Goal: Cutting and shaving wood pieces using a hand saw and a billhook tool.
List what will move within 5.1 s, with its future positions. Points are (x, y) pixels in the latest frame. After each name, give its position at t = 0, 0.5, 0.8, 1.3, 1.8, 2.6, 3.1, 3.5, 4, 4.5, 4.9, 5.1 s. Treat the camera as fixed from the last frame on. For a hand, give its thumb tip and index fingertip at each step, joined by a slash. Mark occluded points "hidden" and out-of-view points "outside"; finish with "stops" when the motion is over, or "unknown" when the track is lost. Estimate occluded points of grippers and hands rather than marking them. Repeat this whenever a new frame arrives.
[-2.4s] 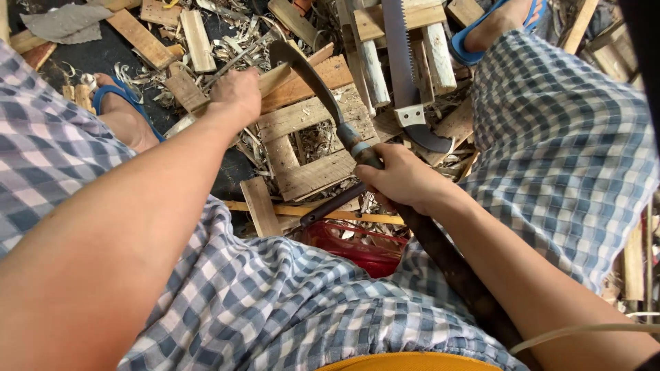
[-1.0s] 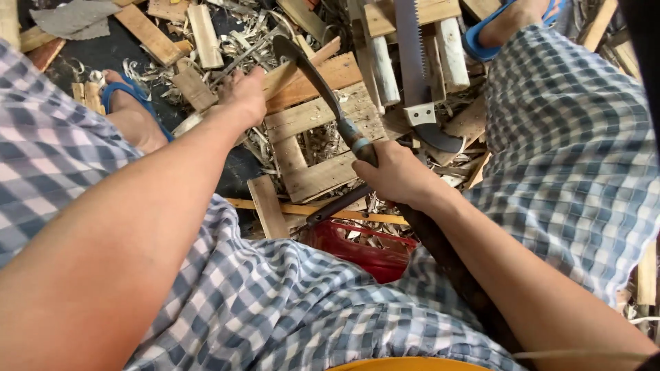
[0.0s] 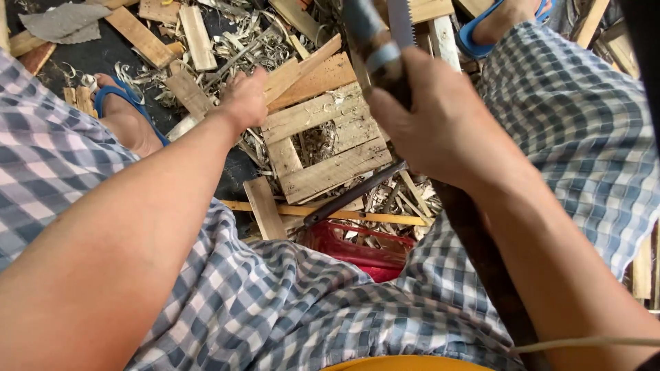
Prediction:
long-handled billhook: (384, 59) (363, 144) (379, 75) (363, 141) (364, 147) (367, 146) (387, 71) (362, 141) (382, 80) (370, 95) (365, 142) (365, 141)
left hand: (255, 89)/(261, 78) (249, 109)/(258, 86) (246, 104)/(265, 92) (248, 108)/(262, 85) (255, 85)/(260, 90) (248, 90)/(256, 89) (251, 93)/(264, 87) (244, 110)/(258, 83) (237, 102)/(256, 75) (249, 86)/(247, 76) (247, 79)/(258, 80) (243, 100)/(257, 84)
right hand: (369, 112)/(373, 109) (358, 162)/(363, 171) (370, 124)/(377, 125) (359, 161)/(364, 163) (362, 174)/(379, 170) (372, 166)/(382, 172) (375, 118)/(380, 124) (363, 165)/(371, 173) (376, 127)/(383, 130) (367, 135)/(370, 136) (369, 170)/(374, 173) (361, 160)/(367, 165)

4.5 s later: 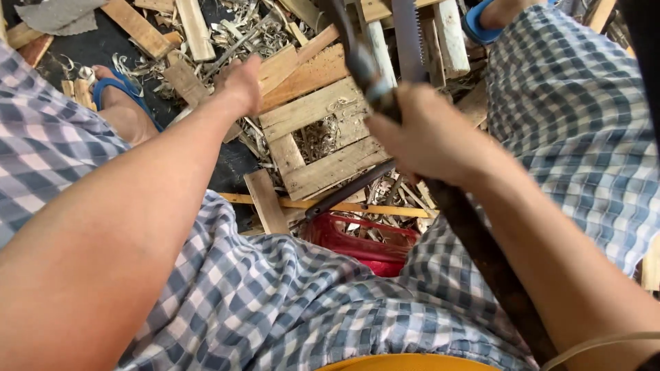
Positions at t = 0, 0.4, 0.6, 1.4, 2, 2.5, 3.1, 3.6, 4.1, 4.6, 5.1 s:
long-handled billhook: (378, 93) (372, 140) (372, 139) (359, 139) (366, 119) (368, 90) (362, 138) (366, 141) (384, 40) (366, 139) (368, 148)
long reddish wooden slat: (275, 73) (282, 74) (279, 77) (275, 80) (277, 87) (276, 78) (278, 77) (280, 80) (279, 78) (285, 80) (286, 87)
left hand: (255, 82)/(253, 72) (253, 75)/(265, 77) (249, 97)/(263, 81) (244, 108)/(262, 79) (251, 99)/(262, 83) (247, 73)/(261, 86) (244, 104)/(260, 86) (265, 105)/(268, 88) (248, 91)/(262, 91) (266, 94)/(268, 99) (273, 106)/(268, 93)
right hand: (375, 133)/(378, 134) (376, 168)/(381, 172) (368, 158)/(373, 164) (356, 156)/(365, 164) (371, 136)/(378, 139) (364, 125)/(370, 135) (357, 162)/(364, 172) (362, 164)/(374, 178) (366, 91)/(375, 99) (367, 162)/(371, 168) (359, 169)/(381, 172)

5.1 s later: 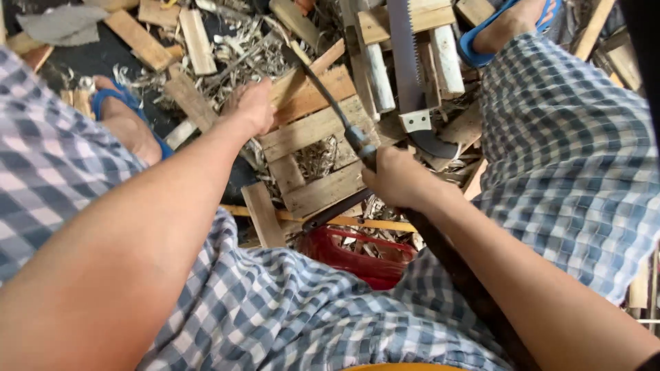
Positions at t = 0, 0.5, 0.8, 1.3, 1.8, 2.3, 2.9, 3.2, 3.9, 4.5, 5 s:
long-handled billhook: (367, 153) (366, 144) (379, 143) (416, 122) (373, 136) (361, 142) (366, 140) (375, 88) (364, 141) (368, 140) (374, 140)
long reddish wooden slat: (286, 90) (281, 79) (291, 75) (297, 78) (285, 79) (283, 83) (287, 78) (291, 85) (288, 86) (285, 91) (287, 95)
left hand: (272, 109)/(268, 96) (253, 97)/(266, 88) (274, 95)/(276, 85) (283, 103)/(287, 84) (268, 104)/(267, 89) (259, 105)/(269, 88) (267, 101)/(270, 90) (257, 109)/(267, 95) (273, 108)/(268, 91) (248, 118)/(226, 106) (250, 144)/(241, 151)
right hand: (359, 174)/(380, 177) (359, 165)/(366, 169) (372, 168)/(379, 181) (403, 146)/(407, 158) (369, 156)/(376, 168) (358, 160)/(370, 169) (362, 157)/(375, 169) (364, 116)/(370, 133) (360, 161)/(371, 176) (362, 157)/(374, 173) (366, 157)/(377, 171)

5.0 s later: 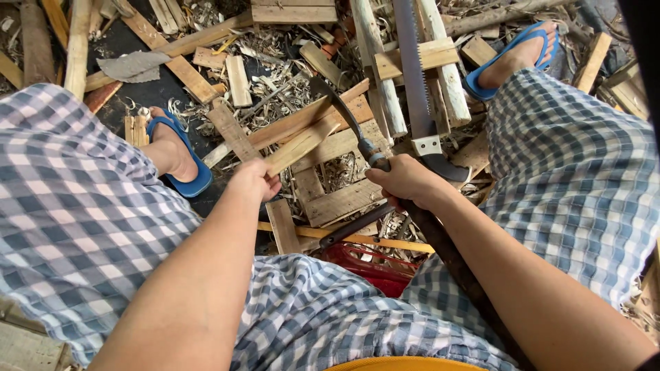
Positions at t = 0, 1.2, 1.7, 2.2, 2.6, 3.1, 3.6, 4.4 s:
long-handled billhook: (376, 159) (376, 158) (373, 159) (366, 157) (364, 164) (366, 157) (380, 116) (371, 171)
short pale wooden slat: (297, 148) (230, 168) (237, 164) hidden hidden hidden hidden hidden
left hand: (266, 164)/(258, 171) (234, 210)/(227, 214) (301, 125)/(294, 105) (290, 110)/(296, 118) (289, 109)/(292, 103) (285, 105)/(294, 115) (288, 114)/(297, 123) (296, 130)/(292, 123)
right hand: (370, 174)/(380, 187) (372, 171)/(380, 182) (367, 177)/(379, 188) (365, 179)/(377, 184) (365, 187)/(372, 189) (365, 180)/(370, 183) (370, 154)/(378, 158) (369, 193)/(384, 195)

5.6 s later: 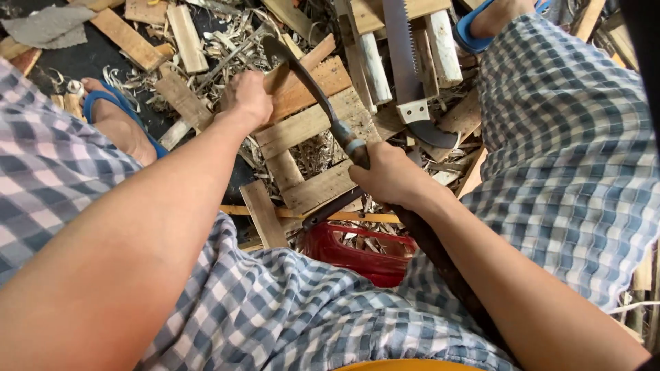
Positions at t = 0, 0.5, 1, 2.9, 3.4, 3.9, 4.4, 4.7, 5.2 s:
long-handled billhook: (354, 146) (354, 146) (354, 142) (353, 146) (358, 150) (374, 70) (354, 150) (353, 91) (355, 150)
left hand: (258, 105)/(261, 98) (254, 80)/(260, 91) (252, 73)/(255, 90) (250, 77)/(253, 90) (253, 87)/(260, 100) (256, 91)/(261, 97) (254, 86)/(261, 95) (259, 94)/(262, 98) (252, 87)/(262, 97)
right hand: (358, 175)/(360, 171) (361, 173)/(363, 172) (361, 172)/(361, 164) (359, 172)/(362, 172) (364, 181)/(367, 181) (368, 127)/(371, 124) (356, 179)/(364, 185) (356, 144)/(357, 143) (362, 179)/(365, 174)

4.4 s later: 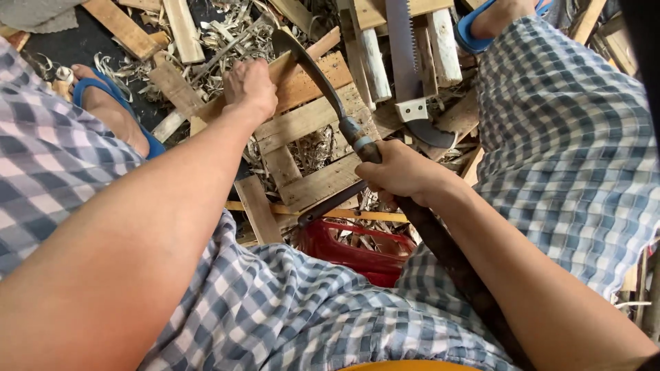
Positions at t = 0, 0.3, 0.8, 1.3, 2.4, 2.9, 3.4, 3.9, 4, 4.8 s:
long-handled billhook: (362, 143) (366, 82) (362, 144) (363, 148) (360, 141) (365, 119) (363, 91) (359, 142) (361, 133) (360, 148)
left hand: (260, 75)/(267, 84) (264, 83)/(267, 87) (257, 76)/(267, 86) (260, 75)/(260, 86) (262, 79)/(266, 87) (266, 88)/(269, 88) (271, 87)/(271, 84) (260, 83)/(265, 88) (261, 82)/(269, 87) (258, 96)/(264, 92)
right hand: (362, 173)/(370, 180) (367, 137)/(367, 136) (368, 173)/(371, 169) (357, 180)/(371, 178) (356, 170)/(363, 172) (373, 154)/(374, 148) (363, 145)/(363, 142) (363, 170)/(369, 172) (364, 164)/(367, 166) (365, 176)/(373, 178)

